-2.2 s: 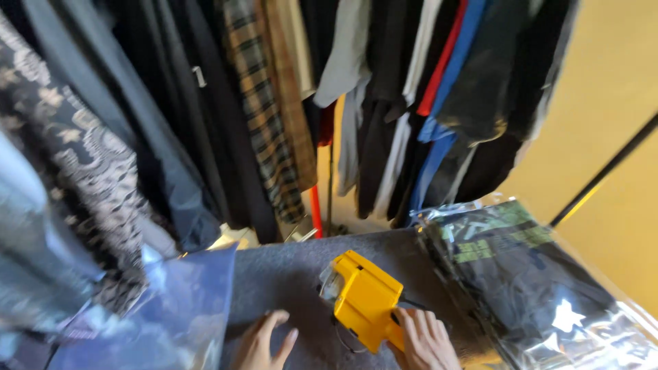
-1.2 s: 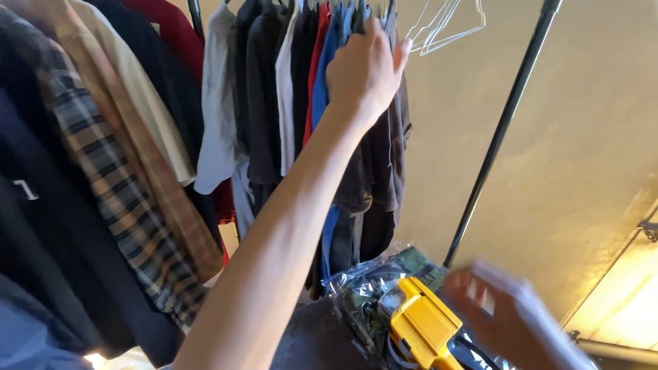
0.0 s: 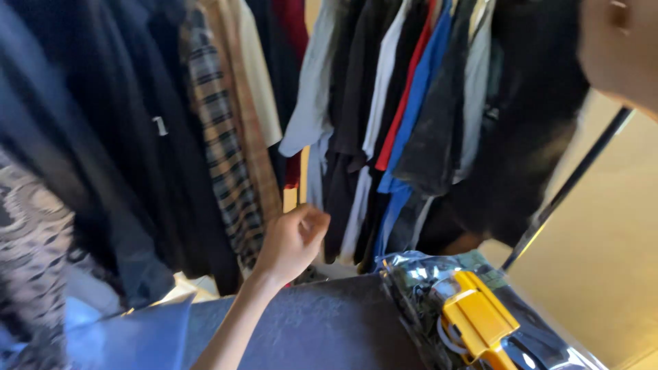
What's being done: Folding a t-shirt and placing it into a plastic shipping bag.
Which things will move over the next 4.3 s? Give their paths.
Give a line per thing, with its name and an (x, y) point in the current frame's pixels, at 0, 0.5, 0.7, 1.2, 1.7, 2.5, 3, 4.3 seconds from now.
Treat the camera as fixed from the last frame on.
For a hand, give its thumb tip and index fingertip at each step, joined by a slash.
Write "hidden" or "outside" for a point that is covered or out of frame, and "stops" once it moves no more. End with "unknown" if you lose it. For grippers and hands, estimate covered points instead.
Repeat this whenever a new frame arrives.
black t-shirt with blue print: (524, 123) outside outside (202, 300) outside outside outside outside
white wire hanger: hidden hidden (206, 205) (339, 132) (338, 322) (334, 319) (315, 312) (264, 273)
left hand: (327, 220)/(322, 223) (242, 279)/(239, 276) (204, 301)/(209, 281) outside outside (88, 335)/(87, 339) (266, 300)/(268, 290) (294, 297)/(310, 295)
right hand: (573, 30)/(568, 39) outside/(503, 342) (438, 369)/(437, 360) (373, 252)/(362, 249) outside outside (302, 321)/(302, 314) (276, 276)/(273, 255)

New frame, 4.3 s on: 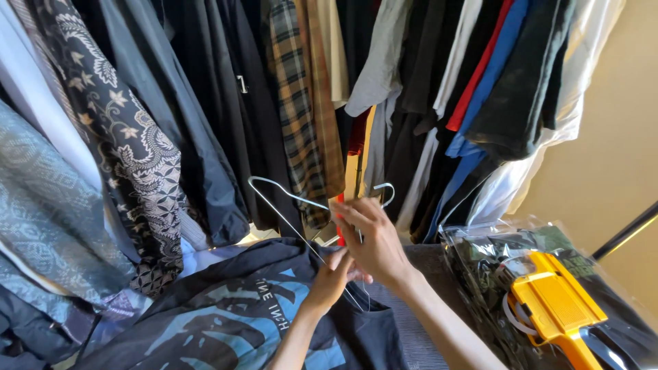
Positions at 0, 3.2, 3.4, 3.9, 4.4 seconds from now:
black t-shirt with blue print: (242, 319) (302, 323) (340, 308) (292, 281) outside
left hand: (351, 249)/(365, 251) (366, 237)/(336, 214) (259, 245)/(207, 207) (117, 131)/(159, 147) (56, 339)/(111, 309)
right hand: (341, 222)/(339, 202) (407, 319)/(377, 311) (479, 275)/(466, 277) (479, 271)/(473, 271) (590, 231)/(585, 211)

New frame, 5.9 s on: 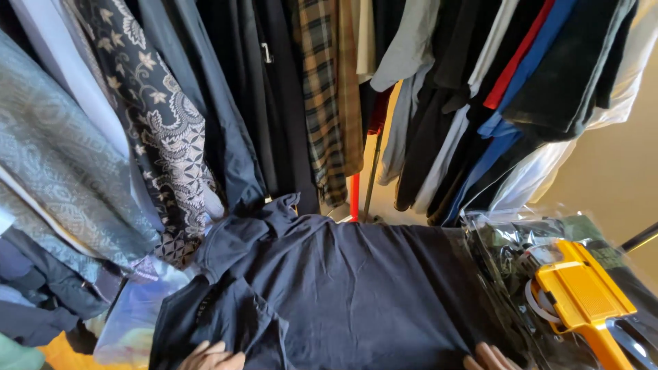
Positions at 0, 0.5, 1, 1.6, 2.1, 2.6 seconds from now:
black t-shirt with blue print: (339, 298) (336, 297) (329, 302) (314, 283) (310, 288) (314, 292)
left hand: (234, 366)/(237, 352) (260, 302)/(248, 290) (194, 353)/(174, 347) (176, 198)/(169, 207) (200, 216)/(177, 221) (207, 240)/(195, 243)

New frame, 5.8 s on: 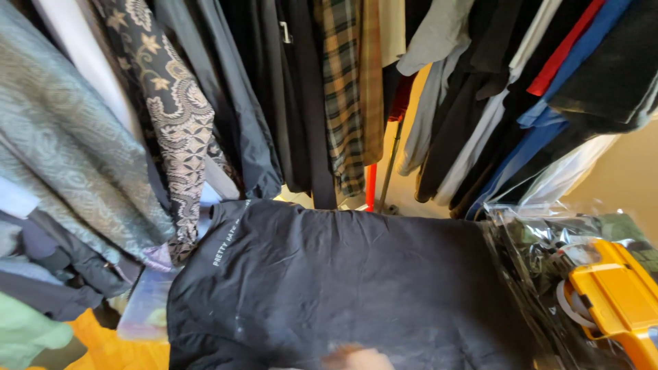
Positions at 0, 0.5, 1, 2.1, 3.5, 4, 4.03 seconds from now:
black t-shirt with blue print: hidden (339, 284) (351, 269) (352, 265) (344, 259) stops

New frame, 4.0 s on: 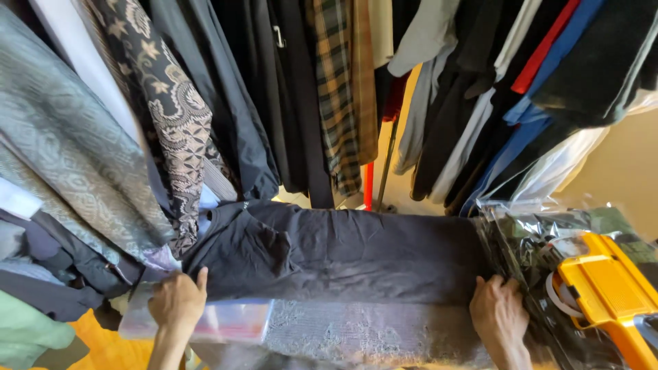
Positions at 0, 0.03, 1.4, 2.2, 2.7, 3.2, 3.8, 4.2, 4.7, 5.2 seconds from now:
left hand: (205, 269)/(180, 284) (206, 272)/(183, 285) (232, 236)/(222, 236) (177, 284)/(168, 294) (189, 272)/(179, 275) (204, 263)/(194, 268) (222, 238)/(209, 247) (229, 220)/(223, 218) (194, 263)/(170, 274) (186, 283)/(168, 278)
right hand: (475, 281)/(488, 283) (475, 280)/(488, 281) (284, 256)/(295, 256) (313, 278)/(320, 275) (319, 264)/(333, 263) (382, 280)/(399, 282) (310, 250)/(326, 257) (296, 234)/(304, 234) (332, 273)/(334, 257) (449, 272)/(465, 279)

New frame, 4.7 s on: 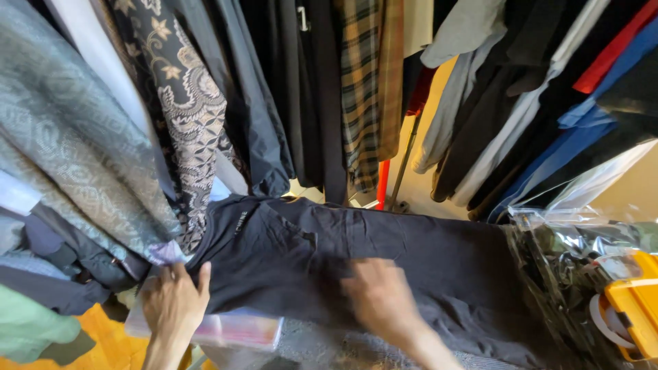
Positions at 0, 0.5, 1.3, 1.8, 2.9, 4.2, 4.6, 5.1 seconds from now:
black t-shirt with blue print: (355, 269) (356, 269) (350, 268) (350, 268) (357, 273) (351, 294) (350, 291) (353, 285)
left hand: (209, 263)/(184, 272) (199, 282)/(181, 275) (276, 265)/(270, 245) (266, 243)/(247, 212) (201, 288)/(206, 276) (231, 359)/(234, 343) (252, 349)/(255, 332) (295, 204)/(297, 204)
right hand: (353, 283)/(356, 267) (477, 289)/(494, 297) (356, 313)/(350, 292) (325, 290)/(328, 264) (296, 304)/(287, 298) unknown

